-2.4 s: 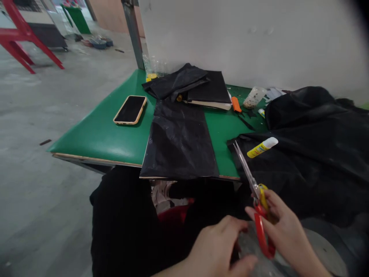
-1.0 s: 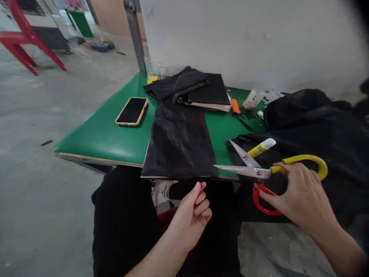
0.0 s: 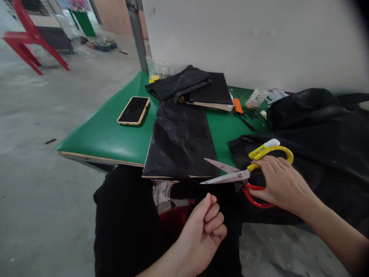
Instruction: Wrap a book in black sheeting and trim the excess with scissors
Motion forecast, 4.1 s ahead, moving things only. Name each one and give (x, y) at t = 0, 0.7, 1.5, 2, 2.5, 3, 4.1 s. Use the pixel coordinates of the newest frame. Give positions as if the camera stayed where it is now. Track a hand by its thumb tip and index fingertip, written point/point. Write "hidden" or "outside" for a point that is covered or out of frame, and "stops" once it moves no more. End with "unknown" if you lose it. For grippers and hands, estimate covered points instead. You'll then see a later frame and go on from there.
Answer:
red and yellow handled scissors: (244, 175) (217, 168) (210, 168) (209, 170) (221, 172) (271, 188) (270, 202)
left hand: (208, 193)/(213, 201) (207, 196)/(211, 203) (206, 197)/(211, 205) (206, 199)/(210, 208) (222, 216)/(222, 229) (179, 208)/(186, 210) (202, 184)/(201, 183)
right hand: (249, 182)/(253, 165) (222, 175)/(223, 156) (215, 171)/(217, 154) (217, 166)/(218, 158) (227, 177)/(230, 164) (259, 197)/(255, 185) (284, 205)/(275, 209)

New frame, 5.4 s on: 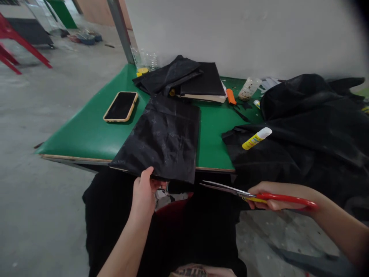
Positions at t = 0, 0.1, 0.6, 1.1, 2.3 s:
red and yellow handled scissors: (245, 195) (244, 196) (234, 194) (224, 191) (221, 188)
left hand: (154, 166)/(161, 175) (155, 168)/(165, 177) (184, 183)/(187, 190) (166, 180)/(178, 197) (162, 180)/(176, 199)

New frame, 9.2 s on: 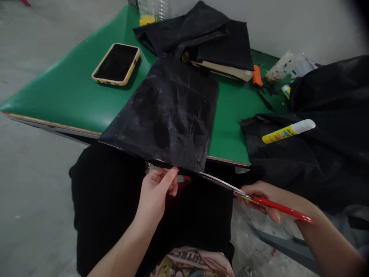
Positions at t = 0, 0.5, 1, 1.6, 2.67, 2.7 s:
red and yellow handled scissors: (245, 196) (240, 192) (237, 190) (235, 189) (239, 198) (239, 199)
left hand: (177, 167)/(174, 178) (174, 167)/(169, 180) (174, 168)/(169, 179) (174, 168)/(168, 180) stops
right hand: (279, 226)/(243, 208) (265, 215)/(241, 203) (260, 210)/(240, 202) (256, 208)/(239, 200) (246, 222)/(247, 207) (247, 224)/(247, 208)

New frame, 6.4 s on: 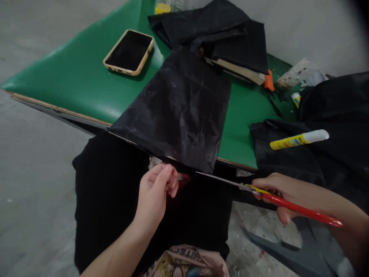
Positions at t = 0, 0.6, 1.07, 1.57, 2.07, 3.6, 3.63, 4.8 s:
red and yellow handled scissors: (251, 189) (250, 199) (255, 202) (251, 192) (248, 183) (260, 216) (265, 218) (227, 205)
left hand: (172, 164)/(173, 180) (170, 164)/(173, 180) (167, 165)/(171, 180) (167, 165)/(171, 179) (168, 164)/(172, 179) (121, 185)/(125, 189) (121, 184)/(125, 188) (158, 169)/(162, 184)
right hand: (272, 217)/(265, 205) (271, 229)/(267, 211) (282, 234)/(251, 207) unknown

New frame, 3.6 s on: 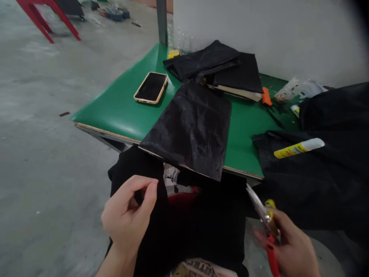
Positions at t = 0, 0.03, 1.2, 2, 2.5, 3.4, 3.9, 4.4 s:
red and yellow handled scissors: (268, 219) (272, 221) (235, 207) (228, 190) (227, 188) (231, 192) (233, 194) (232, 191)
left hand: (155, 182)/(158, 185) (155, 182)/(158, 184) (176, 174)/(179, 187) (178, 176)/(179, 189) stops
right hand: (255, 224)/(257, 211) (259, 222)/(262, 209) (244, 221)/(236, 218) (233, 204)/(232, 203) (232, 203)/(236, 202) unknown

